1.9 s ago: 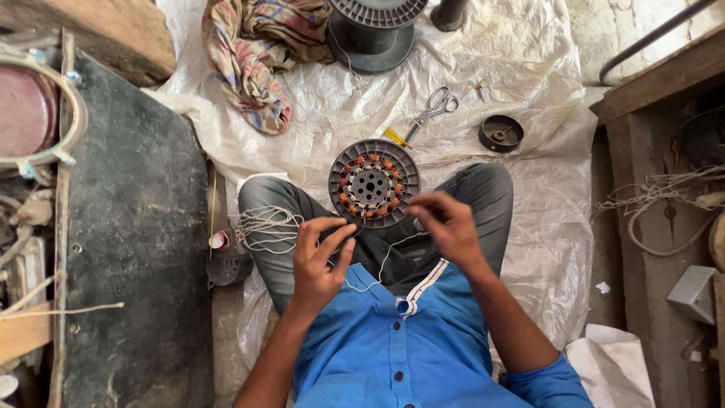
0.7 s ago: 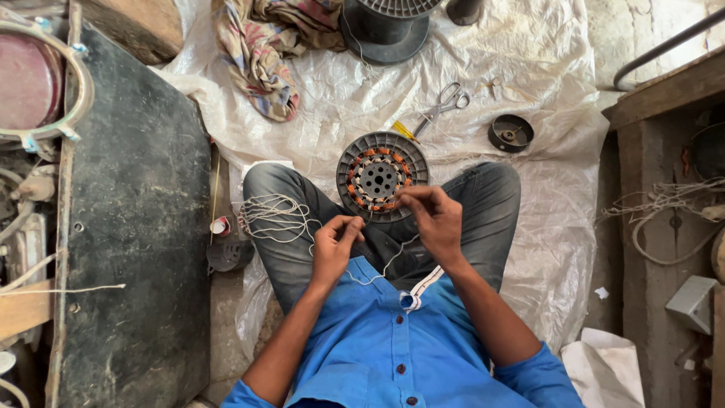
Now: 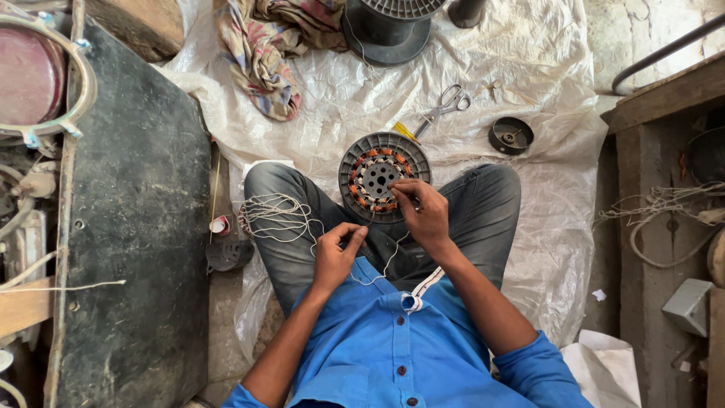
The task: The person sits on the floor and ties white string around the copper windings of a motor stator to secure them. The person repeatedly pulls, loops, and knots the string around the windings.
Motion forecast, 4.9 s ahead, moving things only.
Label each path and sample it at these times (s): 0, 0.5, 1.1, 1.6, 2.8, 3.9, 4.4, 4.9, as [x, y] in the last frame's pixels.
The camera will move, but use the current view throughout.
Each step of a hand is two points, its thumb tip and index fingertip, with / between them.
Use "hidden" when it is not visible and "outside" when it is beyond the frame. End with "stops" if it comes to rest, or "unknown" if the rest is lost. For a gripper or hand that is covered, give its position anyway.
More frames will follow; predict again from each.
white string: [280, 220] [280, 218] [281, 220] [290, 225] [356, 217] [366, 217] [415, 214] [448, 200]
left hand: [364, 229]/[365, 233] [371, 231]/[366, 214] [380, 220]/[376, 215] [383, 271]/[387, 274] [352, 226]/[351, 228] [363, 226]/[361, 224] [352, 225]/[349, 224] [348, 227]/[346, 225]
right hand: [394, 191]/[396, 187] [387, 190]/[390, 185] [385, 198]/[389, 184] [412, 252]/[402, 234] [554, 213]/[542, 193] [439, 224]/[447, 204] [643, 181]/[661, 179] [527, 191]/[516, 182]

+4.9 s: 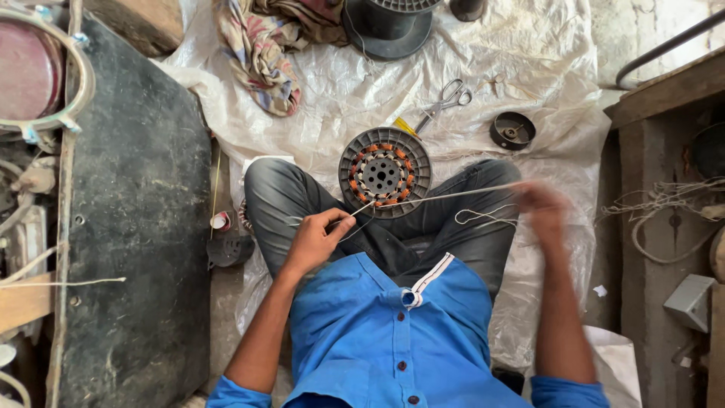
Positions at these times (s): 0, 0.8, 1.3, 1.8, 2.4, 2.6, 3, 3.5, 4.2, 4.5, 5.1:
white string: [453, 197] [472, 205] [474, 213] [475, 216] [467, 214] [466, 215] [466, 215] [470, 213] [465, 218] [469, 225] [471, 225]
motor stator with copper windings: [382, 176] [391, 181] [391, 177] [396, 180] [388, 177] stops
left hand: [353, 221]/[350, 219] [356, 238]/[359, 230] [372, 207]/[381, 206] [387, 168]/[392, 151] [386, 215]/[384, 203] [385, 212]/[382, 202] [379, 214]/[389, 204] [382, 214]/[387, 201] [383, 215]/[388, 202] [381, 215]/[388, 203] [368, 213]/[384, 205]
right hand: [532, 191]/[522, 182] [518, 193]/[518, 189] [390, 222]/[385, 212] [404, 220]/[403, 212] [393, 210]/[397, 205] [391, 204]/[392, 197] [389, 200]/[392, 192] [413, 196]/[425, 190] [486, 208]/[504, 187] [394, 239]/[390, 231] [398, 240]/[394, 236]

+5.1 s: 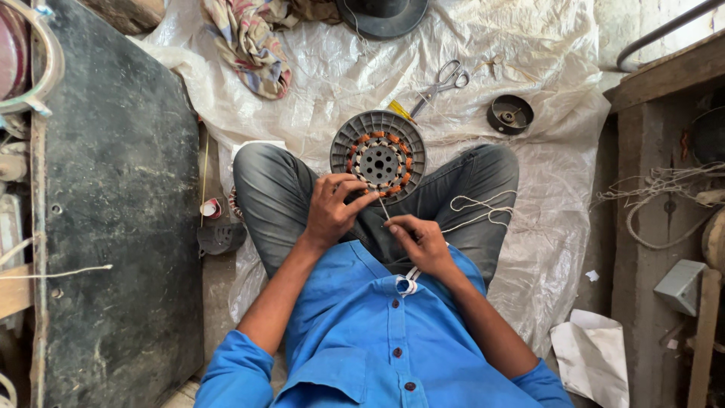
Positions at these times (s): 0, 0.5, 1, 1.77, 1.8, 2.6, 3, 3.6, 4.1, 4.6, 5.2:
white string: [467, 211] [468, 209] [469, 207] [423, 225] [429, 230] [361, 237] [302, 188] [283, 214] [275, 207] stops
left hand: [360, 202]/[376, 194] [360, 199]/[374, 189] [368, 218]/[381, 207] [388, 246]/[385, 217] [391, 250]/[387, 217] [371, 260]/[372, 230] [196, 176]/[180, 166] [229, 161]/[236, 157] [321, 222]/[345, 209] [386, 242]/[388, 222] [383, 243]/[382, 220]
right hand: [392, 228]/[388, 224] [380, 231]/[377, 226] [377, 243]/[376, 235] [441, 220]/[444, 216] [427, 232]/[430, 227] [377, 252]/[376, 242] [449, 199]/[449, 194] [458, 193]/[459, 188] [421, 214]/[422, 207] [394, 232]/[395, 224] [394, 233]/[395, 224]

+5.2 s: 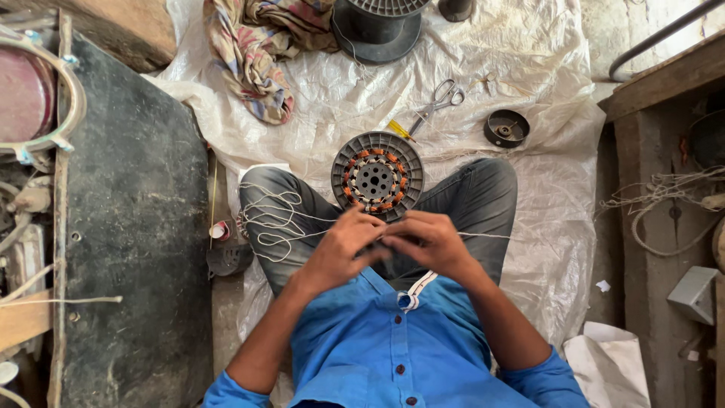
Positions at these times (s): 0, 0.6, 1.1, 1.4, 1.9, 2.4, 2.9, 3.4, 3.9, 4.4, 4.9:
left hand: [382, 252]/[381, 230] [400, 261]/[397, 222] [348, 231]/[351, 228] [387, 271]/[384, 267] [386, 246]/[383, 238] [381, 248]/[387, 241] [373, 227]/[371, 223] [364, 223]/[361, 220] [361, 222]/[358, 215] [366, 220]/[359, 209] [373, 219]/[361, 207]
right hand: [392, 242]/[393, 233] [393, 247]/[393, 239] [428, 232]/[425, 228] [448, 219]/[447, 219] [388, 235]/[389, 228] [393, 238]/[388, 228] [392, 228]/[398, 223] [385, 192]/[390, 190] [380, 182]/[383, 180] [374, 185]/[379, 181] [373, 193]/[378, 186]

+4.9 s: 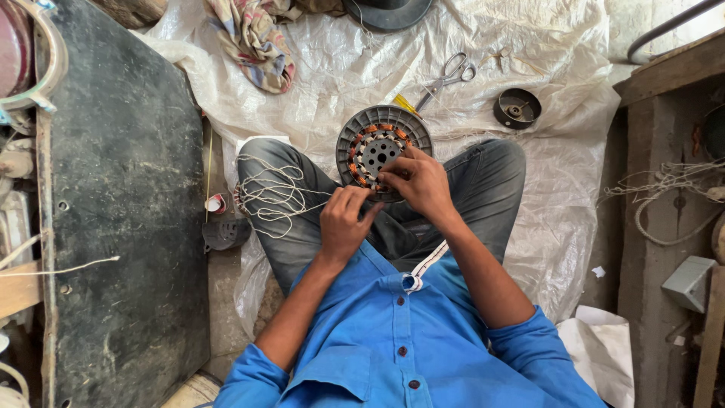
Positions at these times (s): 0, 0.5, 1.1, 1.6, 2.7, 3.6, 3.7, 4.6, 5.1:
white string: [275, 197] [278, 198] [276, 198] [280, 197] [280, 197] [282, 201] [281, 199] [313, 217] [332, 211]
left hand: [380, 205]/[369, 192] [384, 200]/[371, 179] [378, 196]/[372, 193] [380, 197]/[372, 195] [382, 200]/[378, 201] [393, 242]/[394, 241] [393, 243]/[393, 242] [374, 221]/[376, 215] [384, 219]/[385, 213]
right hand: [382, 178]/[387, 170] [386, 174]/[391, 169] [389, 174]/[393, 166] [388, 176]/[393, 170] [388, 176]/[392, 168] [407, 224]/[394, 210] [402, 224]/[390, 211] [681, 169]/[682, 160] [422, 226]/[422, 211]

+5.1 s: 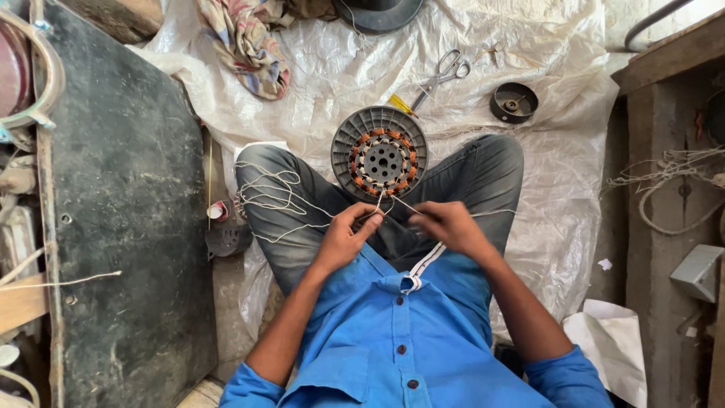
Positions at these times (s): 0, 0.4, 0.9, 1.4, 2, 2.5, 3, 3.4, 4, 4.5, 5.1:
white string: [328, 213] [372, 204] [391, 195] [384, 198] [386, 200] [397, 198] [421, 185] [406, 194] [421, 198] [453, 187] [449, 187]
left hand: [379, 218]/[380, 213] [366, 225]/[363, 223] [365, 222]/[361, 220] [374, 225]/[373, 227] [371, 231]/[371, 233] [357, 230]/[358, 233] [341, 228]/[342, 232] [355, 235]/[356, 239] [363, 217]/[371, 218] [374, 176]/[381, 173] [387, 204]/[389, 190]
right hand: [418, 224]/[418, 209] [586, 161]/[609, 153] [521, 185]/[514, 176] [417, 224]/[416, 208] [467, 190]/[477, 164] [512, 172]/[512, 165] [576, 170]/[578, 157] [435, 216]/[437, 194] [472, 183]/[478, 170] [396, 207]/[395, 199] [404, 205]/[405, 199]

